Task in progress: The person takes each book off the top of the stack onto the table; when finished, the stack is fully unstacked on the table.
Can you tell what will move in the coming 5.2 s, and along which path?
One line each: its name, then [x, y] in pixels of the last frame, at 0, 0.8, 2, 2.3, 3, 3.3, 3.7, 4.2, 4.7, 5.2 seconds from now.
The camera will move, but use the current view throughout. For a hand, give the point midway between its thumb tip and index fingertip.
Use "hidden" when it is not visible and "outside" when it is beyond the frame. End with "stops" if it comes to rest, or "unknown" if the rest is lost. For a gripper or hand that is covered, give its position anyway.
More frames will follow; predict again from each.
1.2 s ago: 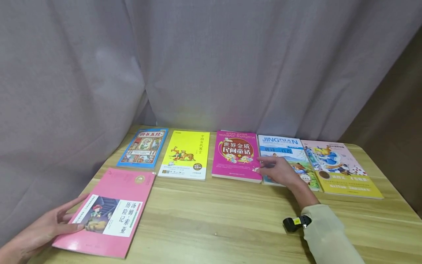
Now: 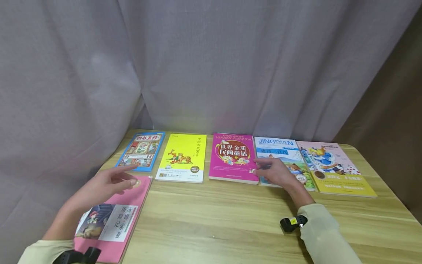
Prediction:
magenta folk tales book: [233, 157] [233, 157] [233, 157] [234, 156] [235, 155] [234, 156] [229, 156] [224, 158] [222, 162] [220, 157]
left hand: [146, 174] [205, 162] [224, 154] [227, 155] [230, 156] [229, 156] [225, 154] [215, 153] [212, 154] [208, 148]

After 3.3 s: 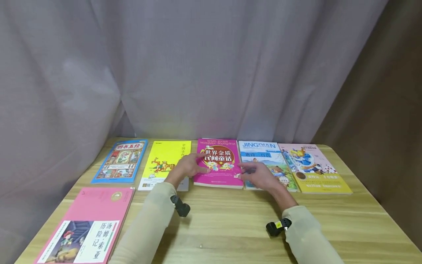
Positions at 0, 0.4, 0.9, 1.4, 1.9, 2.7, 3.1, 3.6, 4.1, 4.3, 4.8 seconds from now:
magenta folk tales book: [218, 162] [213, 162] [209, 164] [207, 168] [204, 163] [179, 179] [168, 204] [161, 225] [158, 228] [157, 227] [156, 225]
left hand: [215, 161] [210, 159] [201, 158] [197, 160] [193, 154] [166, 169] [155, 192] [146, 214] [143, 220] stops

